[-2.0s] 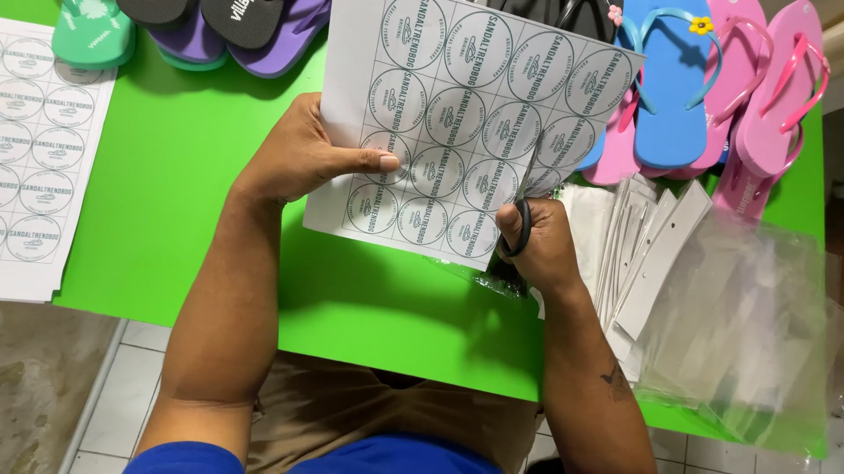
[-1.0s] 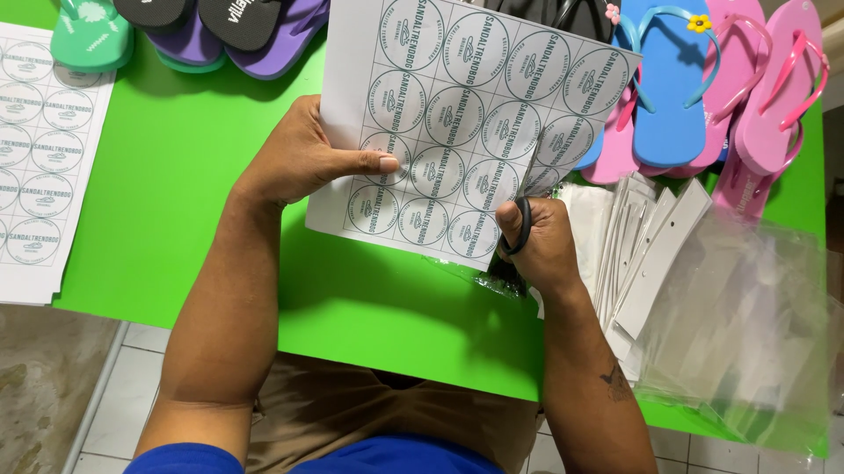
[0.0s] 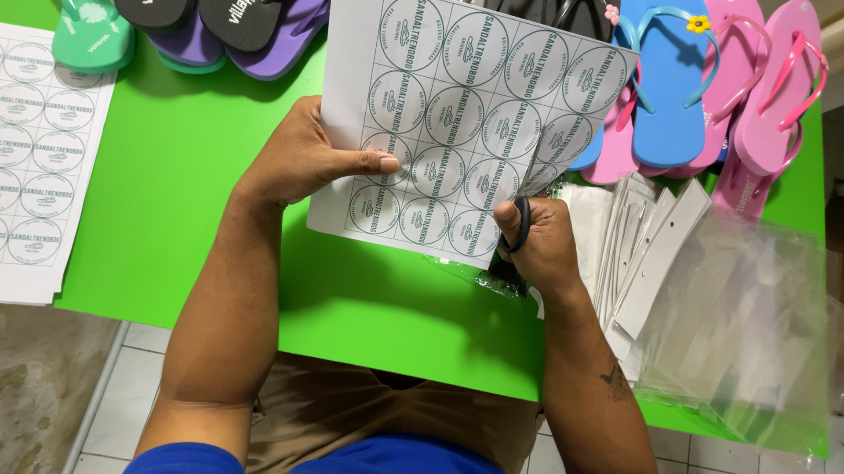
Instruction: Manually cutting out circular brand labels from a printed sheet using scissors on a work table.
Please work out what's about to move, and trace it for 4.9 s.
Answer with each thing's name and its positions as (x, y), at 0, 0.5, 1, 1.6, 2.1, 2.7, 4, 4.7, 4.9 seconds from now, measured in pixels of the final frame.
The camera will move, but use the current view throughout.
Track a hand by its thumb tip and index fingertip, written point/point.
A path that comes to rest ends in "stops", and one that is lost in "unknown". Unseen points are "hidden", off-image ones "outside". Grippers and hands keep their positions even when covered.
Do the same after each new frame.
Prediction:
printed label sheet: (448, 125) (442, 128) (445, 139) (444, 140) (445, 139) (444, 139) (444, 148) stops
left hand: (412, 170)/(399, 144) (396, 152)/(388, 124) (407, 170)/(399, 140) (408, 171)/(398, 142) (408, 171)/(397, 144) (409, 170)/(396, 143) (408, 184)/(403, 152) (410, 148)/(397, 150) (411, 150)/(400, 151)

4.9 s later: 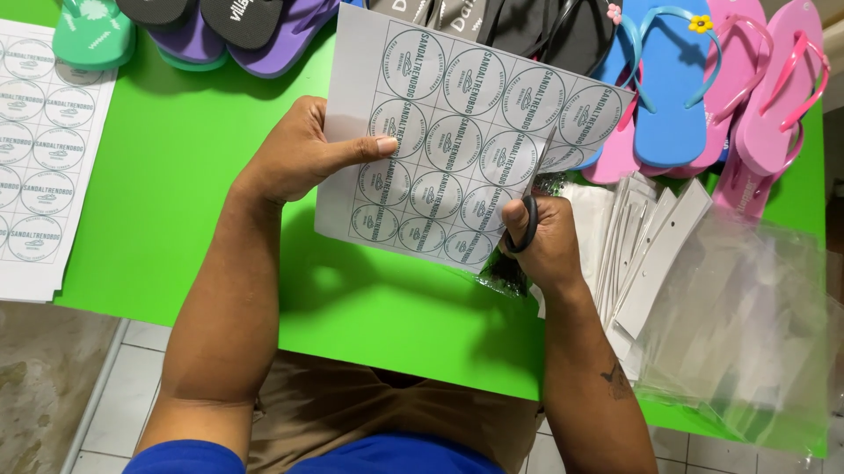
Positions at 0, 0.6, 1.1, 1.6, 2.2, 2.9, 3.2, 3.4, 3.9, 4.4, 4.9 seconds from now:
printed label sheet: (443, 147) (441, 148) (441, 150) (440, 149) (438, 157) (437, 158) (438, 159) (438, 158) (438, 158) (438, 157) (438, 164)
left hand: (410, 148)/(399, 150) (412, 153)/(399, 153) (409, 155)/(399, 153) (407, 157)/(395, 148) (412, 180)/(401, 155) (411, 182)/(402, 154) (411, 182)/(402, 156) (412, 183)/(403, 155) (412, 181)/(403, 154) (409, 178)/(404, 151) (406, 190)/(405, 155)

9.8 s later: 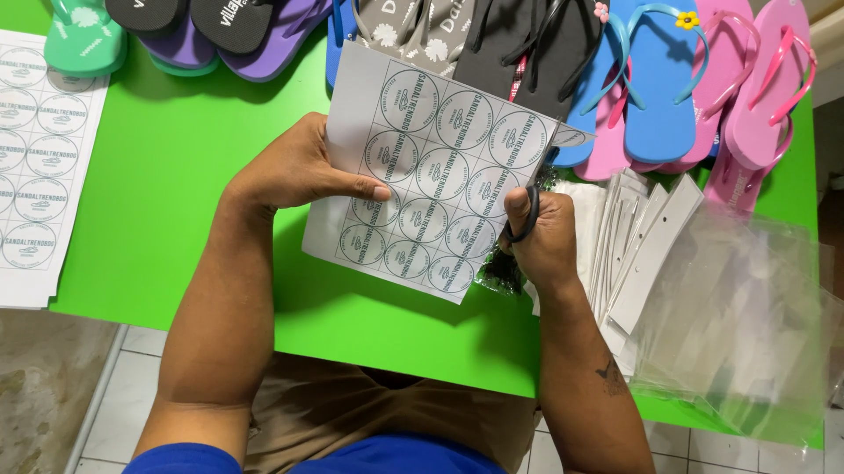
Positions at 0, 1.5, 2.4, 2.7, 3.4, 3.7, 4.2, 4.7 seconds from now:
printed label sheet: (431, 176) (234, 85) stops
black-handled scissors: (533, 183) (573, 178) (560, 177) (574, 181) (605, 182) (661, 200) (624, 185) (565, 181)
strip of four round labels: (568, 137) (464, 135) (464, 135) (460, 128) (507, 175) (549, 166) (509, 141) (455, 142)
left hand: (398, 201)/(398, 166) (194, 78)/(130, 57) (469, 180)/(473, 135) (460, 161)/(455, 115) (468, 227)/(471, 143) (444, 177)/(467, 149) (428, 152)/(421, 103) (457, 171)/(452, 171)
right hand: (514, 181)/(510, 237) (590, 172)/(515, 173) (558, 162)/(510, 167) (580, 168)/(529, 156) (545, 167)/(592, 164) (612, 166)/(648, 184) (567, 159)/(613, 164) (512, 173)/(546, 168)

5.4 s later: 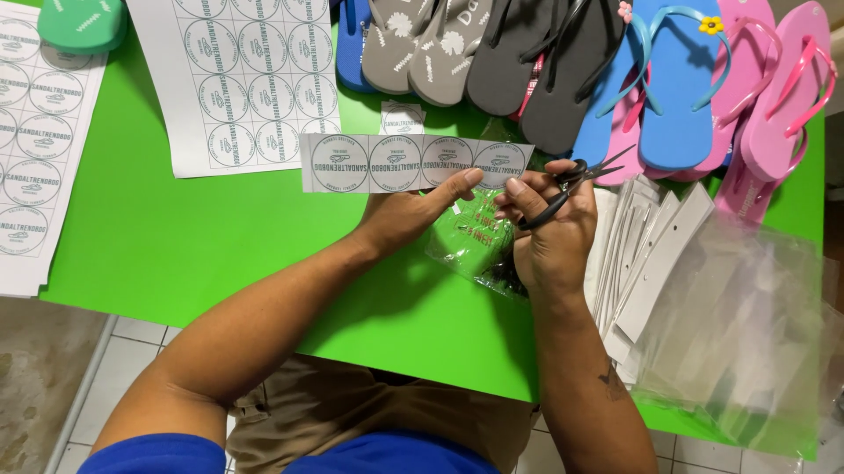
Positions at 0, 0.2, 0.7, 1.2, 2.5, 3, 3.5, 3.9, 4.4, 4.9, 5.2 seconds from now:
black-handled scissors: (574, 182) (564, 185) (555, 190) (481, 217) (474, 219) stops
strip of four round labels: (419, 163) (407, 169) (402, 163) (397, 143) (393, 147) stops
left hand: (470, 183)/(468, 191) (484, 183)/(483, 186) (476, 168)/(474, 183) (451, 164)/(451, 163) (454, 169)/(458, 171) (458, 169)/(460, 173) (457, 170)/(459, 171) (457, 170)/(460, 169) stops
right hand: (516, 179)/(549, 164) (506, 184)/(540, 168) (515, 179)/(527, 171) (472, 213)/(446, 242) (458, 211)/(439, 246) (458, 210)/(441, 248) (456, 210)/(443, 251) (454, 211)/(446, 255) (454, 213)/(450, 257) stops

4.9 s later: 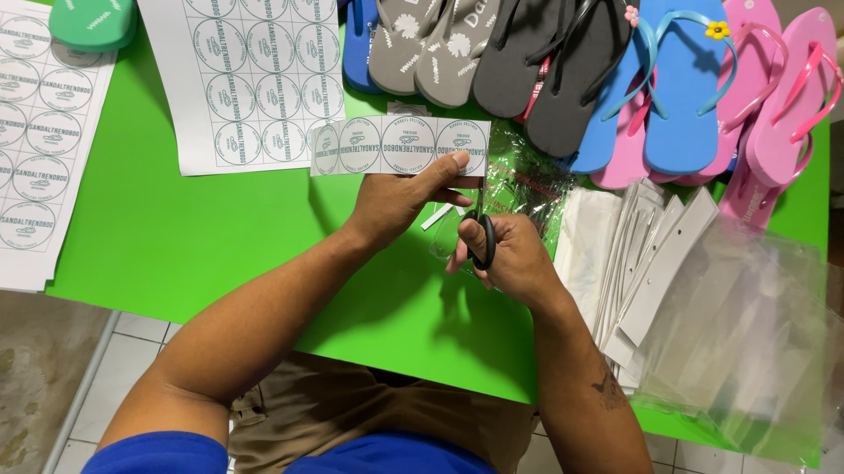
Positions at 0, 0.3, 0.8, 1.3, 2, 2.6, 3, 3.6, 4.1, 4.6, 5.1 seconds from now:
left hand: (460, 172)/(464, 165) (461, 171)/(464, 166) (466, 175)/(469, 172) (465, 173)/(468, 170) (467, 167)/(468, 171) (471, 173)/(467, 176) stops

